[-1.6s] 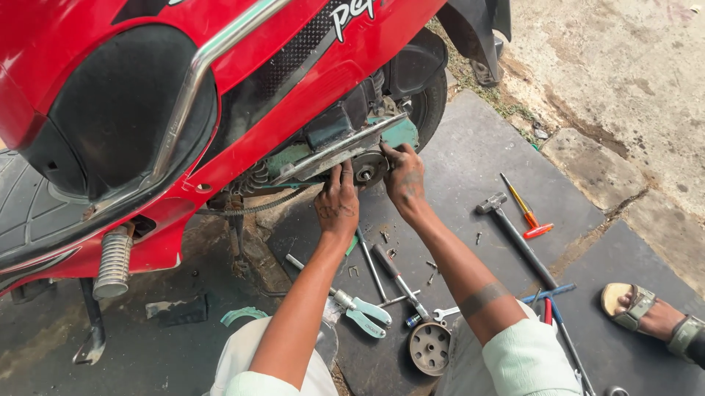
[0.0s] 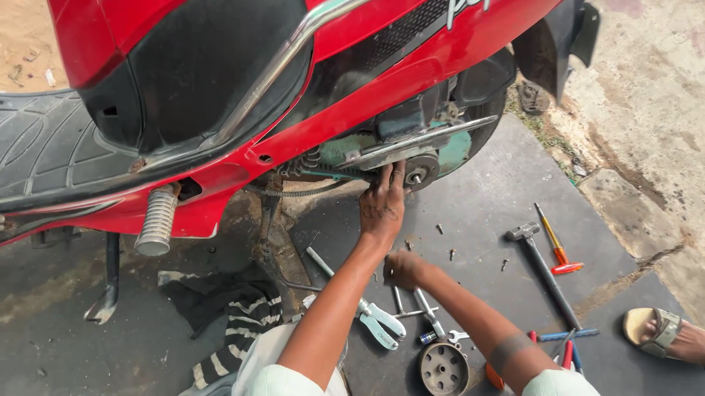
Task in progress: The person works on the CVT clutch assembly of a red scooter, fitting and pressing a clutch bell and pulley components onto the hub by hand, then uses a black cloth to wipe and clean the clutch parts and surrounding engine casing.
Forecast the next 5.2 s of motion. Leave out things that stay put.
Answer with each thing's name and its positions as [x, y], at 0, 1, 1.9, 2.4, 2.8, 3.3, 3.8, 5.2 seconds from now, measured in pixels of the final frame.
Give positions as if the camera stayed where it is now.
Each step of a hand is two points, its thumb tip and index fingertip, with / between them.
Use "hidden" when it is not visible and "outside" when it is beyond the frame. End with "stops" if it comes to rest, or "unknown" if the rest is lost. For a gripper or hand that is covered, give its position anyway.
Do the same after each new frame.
black cloth with white stripes: [229, 319] [329, 261] [432, 261] [446, 242] [439, 166] [456, 179] [442, 156] [402, 186]
left hand: [401, 186]/[401, 154] [333, 241]/[307, 240] [411, 220]/[423, 203] [460, 262]/[448, 269] [446, 261]/[453, 234] [407, 269]/[398, 249] [404, 270]/[392, 250] [391, 286]/[382, 261]
right hand: [394, 268]/[397, 269] [358, 232]/[334, 227] [455, 243]/[450, 237] [401, 239]/[401, 245] [392, 193]/[405, 166] [433, 136]/[447, 139] [384, 199]/[387, 195] [415, 170]/[421, 159]

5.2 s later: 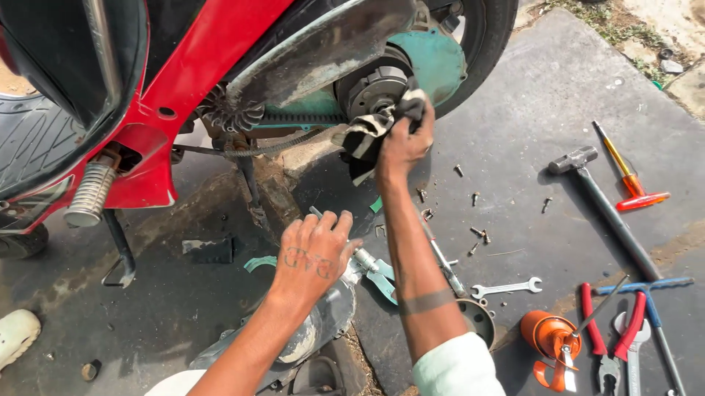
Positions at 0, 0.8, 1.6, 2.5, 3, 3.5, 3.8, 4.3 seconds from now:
black cloth with white stripes: [374, 132] [354, 154] [406, 191] [394, 200] [470, 91] [440, 110] [447, 116] [443, 121]
left hand: [359, 245]/[345, 219] [357, 238]/[339, 212] [328, 261]/[309, 238] [322, 225]/[329, 207] [342, 283]/[341, 236] [350, 283]/[351, 238] [352, 281]/[355, 234] [358, 278]/[360, 231]
right hand: [407, 112]/[415, 96] [372, 148]/[385, 136] [398, 185]/[401, 181] [380, 198]/[379, 184] [458, 55]/[462, 32] [432, 69]/[431, 55] [435, 55]/[431, 40] [431, 64]/[431, 54]

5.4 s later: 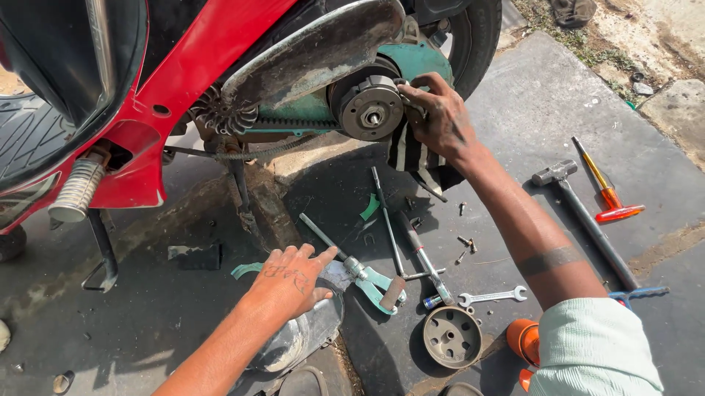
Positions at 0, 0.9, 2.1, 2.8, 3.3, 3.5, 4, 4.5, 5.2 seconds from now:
black cloth with white stripes: [419, 152] [403, 157] [425, 134] [406, 141] [416, 143] [404, 129] [378, 142] [392, 142] [383, 138]
left hand: [328, 299]/[331, 248] [343, 329]/[354, 264] [325, 325]/[335, 269] [332, 318]/[341, 264] [335, 329]/[346, 270] [329, 336]/[340, 278] [342, 360]/[354, 295] [321, 368]/[335, 306] [323, 361]/[340, 304]
right hand: [409, 112]/[398, 85] [407, 116]/[400, 85] [415, 90]/[390, 75] [389, 86]/[404, 88] [415, 81]/[415, 68] [395, 91]/[392, 80] [406, 107]/[411, 87] [408, 103]/[420, 88] [403, 102]/[429, 92]

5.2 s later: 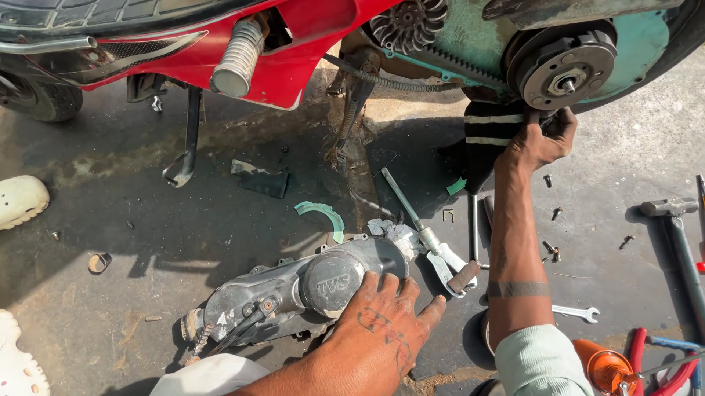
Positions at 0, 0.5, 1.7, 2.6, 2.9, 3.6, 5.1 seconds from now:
black cloth with white stripes: [488, 134] [487, 134] [438, 132] [422, 147] [457, 139] [438, 136] [403, 172]
left hand: [414, 356]/[437, 299] [423, 367]/[435, 298] [425, 321]/[427, 271] [433, 338]/[430, 298] [441, 343]/[430, 305] [431, 344]/[429, 308] [416, 330]/[417, 273]
right hand: [533, 104]/[564, 103] [532, 104]/[553, 93] [508, 95]/[500, 88] [492, 98]/[506, 90] [494, 86]/[495, 99] [487, 87]/[538, 75] [433, 154]/[436, 142]

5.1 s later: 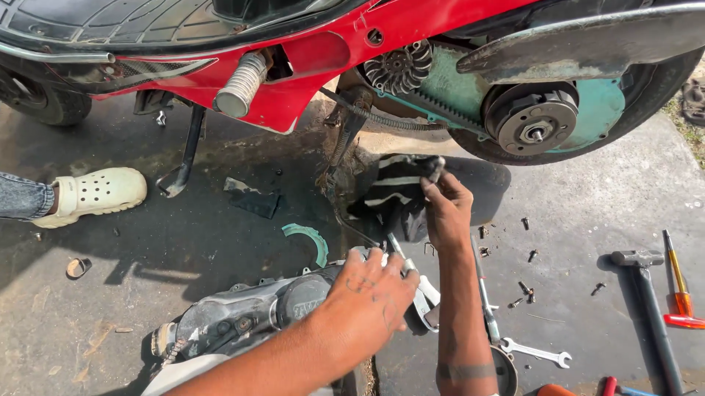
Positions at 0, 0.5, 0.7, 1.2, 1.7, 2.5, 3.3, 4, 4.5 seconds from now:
black cloth with white stripes: [397, 194] [443, 237] [440, 223] [481, 223] [403, 185] [429, 116] [457, 172] [460, 160] [445, 152]
left hand: [396, 345]/[402, 290] [403, 232]/[403, 182] [428, 213]/[424, 197] [536, 169]/[532, 161] [457, 152]/[442, 165] [503, 110]/[524, 94] [478, 124]/[526, 96] [493, 114]/[529, 79] [478, 119]/[511, 88]
right hand: [426, 179]/[430, 169] [487, 205]/[474, 185] [497, 201]/[483, 178] [495, 206]/[510, 178] [448, 150]/[451, 143] [595, 86]/[592, 72] [576, 96]/[579, 93] [488, 128]/[516, 96] [483, 93]/[523, 81]

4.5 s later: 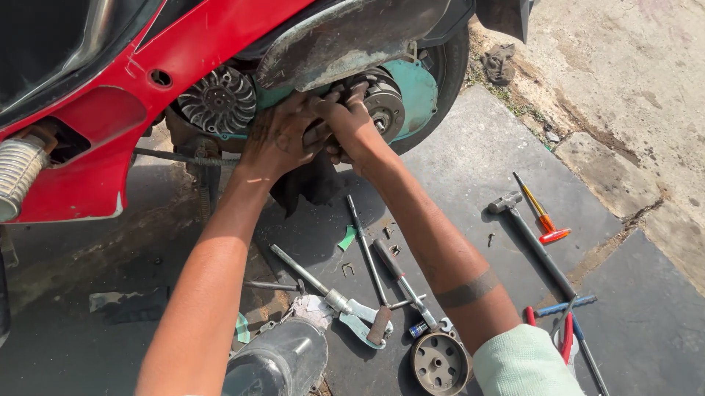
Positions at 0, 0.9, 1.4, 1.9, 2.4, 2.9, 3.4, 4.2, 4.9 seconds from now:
black cloth with white stripes: [308, 176] [336, 213] [335, 221] [307, 196] [298, 192] [291, 199] [296, 211] [307, 235] [327, 262]
left hand: [324, 134]/[336, 98] [332, 177]/[327, 165] [321, 189]/[318, 183] [297, 181]/[302, 150] [295, 174]/[294, 146] [301, 174]/[292, 148] [292, 186]/[287, 168] [304, 218]/[294, 207] [326, 244]/[321, 239]
right hand: [312, 112]/[347, 87] [282, 138]/[334, 143] [281, 145]/[329, 142] [321, 128]/[341, 90] [315, 122]/[335, 94] [288, 138]/[306, 118] [273, 147]/[294, 144] [275, 168]/[288, 149] [299, 195]/[327, 200]

